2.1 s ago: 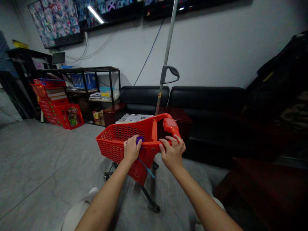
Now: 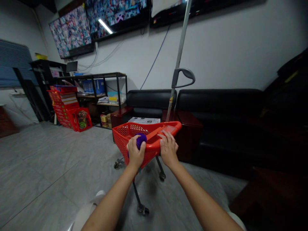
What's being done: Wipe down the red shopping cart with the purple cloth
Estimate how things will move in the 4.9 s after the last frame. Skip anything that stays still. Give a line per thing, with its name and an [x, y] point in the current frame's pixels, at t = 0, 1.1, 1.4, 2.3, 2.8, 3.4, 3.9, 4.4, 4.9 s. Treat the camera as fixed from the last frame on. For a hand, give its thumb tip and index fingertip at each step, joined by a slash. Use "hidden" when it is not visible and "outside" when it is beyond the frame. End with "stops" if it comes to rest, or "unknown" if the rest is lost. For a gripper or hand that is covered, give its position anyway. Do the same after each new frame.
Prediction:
red shopping cart: [144, 141] [145, 141] [146, 142] [146, 147] [147, 148] [145, 148] [146, 148] [146, 150] [145, 151]
purple cloth: [141, 141] [147, 144] [142, 144] [131, 140] [128, 138] [129, 138] [130, 138] [149, 139] [145, 136]
left hand: [143, 142]/[141, 136] [150, 146]/[149, 139] [144, 145]/[143, 140] [135, 139]/[132, 134] [134, 139]/[131, 132] [134, 137]/[131, 132] [135, 139]/[131, 132] [155, 141]/[153, 132] [151, 140]/[149, 131]
right hand: [162, 140]/[158, 134] [157, 144]/[156, 138] [161, 138]/[160, 132] [152, 142]/[151, 134] [151, 142]/[150, 135] [148, 143]/[147, 135] [163, 142]/[162, 134] [160, 145]/[158, 138] [156, 146]/[156, 139]

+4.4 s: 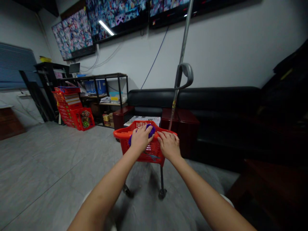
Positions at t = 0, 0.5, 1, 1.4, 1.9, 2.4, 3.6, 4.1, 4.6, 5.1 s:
red shopping cart: [146, 142] [145, 143] [145, 143] [145, 143] [143, 141] [145, 141] [148, 144] [148, 144] [148, 145] [154, 144]
purple cloth: [148, 132] [145, 130] [137, 131] [137, 127] [135, 127] [136, 125] [142, 131] [140, 130] [139, 132] [143, 139]
left hand: [153, 134]/[152, 127] [150, 133]/[149, 126] [143, 132]/[141, 125] [139, 128]/[138, 123] [138, 127]/[138, 122] [139, 127]/[138, 121] [143, 133]/[143, 126] [142, 132]/[141, 127] [140, 133]/[141, 127] [144, 143]/[145, 135]
right hand: [159, 137]/[157, 132] [155, 139]/[155, 132] [158, 139]/[156, 135] [157, 139]/[156, 135] [156, 138]/[155, 135] [157, 138]/[156, 135] [153, 141]/[151, 138] [152, 142]/[151, 138] [149, 144]/[148, 138] [151, 143]/[153, 138]

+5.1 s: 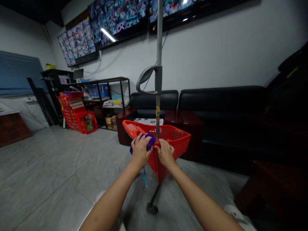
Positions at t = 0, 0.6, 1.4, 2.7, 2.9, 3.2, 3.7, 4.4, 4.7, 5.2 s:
red shopping cart: [160, 146] [165, 149] [168, 155] [161, 142] [161, 138] [161, 134] [158, 130] [162, 136] [162, 138] [160, 143]
purple cloth: [149, 141] [136, 140] [136, 146] [133, 112] [132, 106] [129, 95] [118, 80] [128, 110] [131, 123] [125, 130]
left hand: [150, 145]/[150, 137] [140, 144]/[137, 136] [140, 150]/[142, 144] [134, 120]/[140, 118] [134, 112]/[139, 112] [130, 103]/[137, 100] [118, 88]/[121, 77] [128, 117]/[134, 113] [130, 129]/[136, 127] [131, 137]/[136, 134]
right hand: [156, 145]/[158, 140] [151, 146]/[149, 142] [151, 146]/[148, 141] [142, 103]/[131, 96] [139, 96]/[128, 87] [137, 84]/[126, 75] [131, 79]/[121, 67] [132, 102]/[125, 87] [133, 110]/[125, 98] [135, 129]/[128, 120]

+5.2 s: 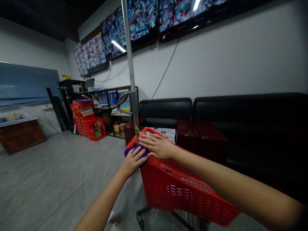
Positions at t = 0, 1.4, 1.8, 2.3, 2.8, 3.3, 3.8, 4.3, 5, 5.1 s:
red shopping cart: [180, 180] [184, 173] [182, 172] [176, 170] [175, 166] [171, 164] [169, 161] [167, 160] [163, 158] [164, 158]
purple cloth: [136, 153] [156, 163] [165, 168] [162, 166] [167, 169] [162, 167] [156, 169] [159, 165] [162, 172] [171, 171]
left hand: [142, 161]/[148, 158] [165, 166]/[163, 160] [174, 171]/[171, 166] [172, 169]/[168, 165] [177, 173]/[175, 168] [172, 168]/[170, 166] [170, 166]/[168, 165] [166, 165]/[164, 161] [175, 171]/[173, 169] [178, 174]/[177, 170]
right hand: [148, 155]/[140, 143] [175, 181]/[174, 170] [177, 184]/[176, 172] [175, 183]/[175, 171] [178, 186]/[179, 174] [172, 183]/[174, 171] [180, 190]/[183, 177] stops

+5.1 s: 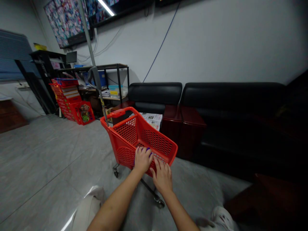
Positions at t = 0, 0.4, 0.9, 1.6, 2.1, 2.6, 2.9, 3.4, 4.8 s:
red shopping cart: [141, 141] [140, 141] [139, 142] [138, 140] [137, 139] [136, 139] stops
purple cloth: [146, 152] [136, 154] [141, 154] [134, 153] [139, 155] [134, 156] [126, 153] hidden [112, 159]
left hand: [151, 154]/[151, 151] [148, 151]/[147, 149] [147, 155]/[147, 153] [144, 151]/[143, 149] [146, 157]/[145, 154] [139, 158]/[139, 157] [136, 150]/[135, 151] [130, 156]/[130, 157] [126, 154]/[125, 153]
right hand: [152, 167]/[154, 157] [150, 166]/[153, 156] [149, 169]/[150, 161] [151, 164]/[150, 159] [147, 166]/[149, 163] [149, 158]/[148, 155] [147, 158]/[146, 155] [139, 161]/[142, 159] [136, 158]/[136, 157]

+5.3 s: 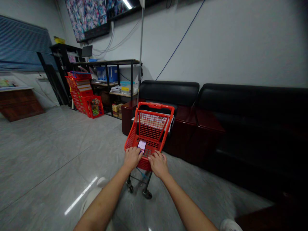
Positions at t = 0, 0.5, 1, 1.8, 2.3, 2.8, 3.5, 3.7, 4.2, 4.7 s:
red shopping cart: [149, 136] [149, 135] [152, 137] [156, 136] [157, 138] [160, 139] [163, 140] [163, 140] [164, 143] [167, 147]
purple cloth: [123, 155] [123, 156] [122, 157] [129, 157] [134, 157] [134, 157] [129, 155] [119, 162] [116, 160] [122, 155]
left hand: [143, 153]/[141, 151] [145, 154]/[143, 153] [136, 151]/[136, 151] [144, 155]/[142, 156] [137, 154]/[137, 155] [137, 153]/[137, 155] [134, 152]/[135, 155] [132, 148]/[133, 151] [129, 148]/[129, 148] [135, 147]/[134, 147]
right hand: [149, 157]/[149, 158] [146, 158]/[147, 160] [146, 156]/[146, 150] [147, 157]/[147, 153] [149, 153]/[149, 154] [148, 154]/[148, 154] [151, 150]/[152, 150] [148, 149]/[148, 149] [143, 150]/[144, 150] [154, 148]/[155, 149]

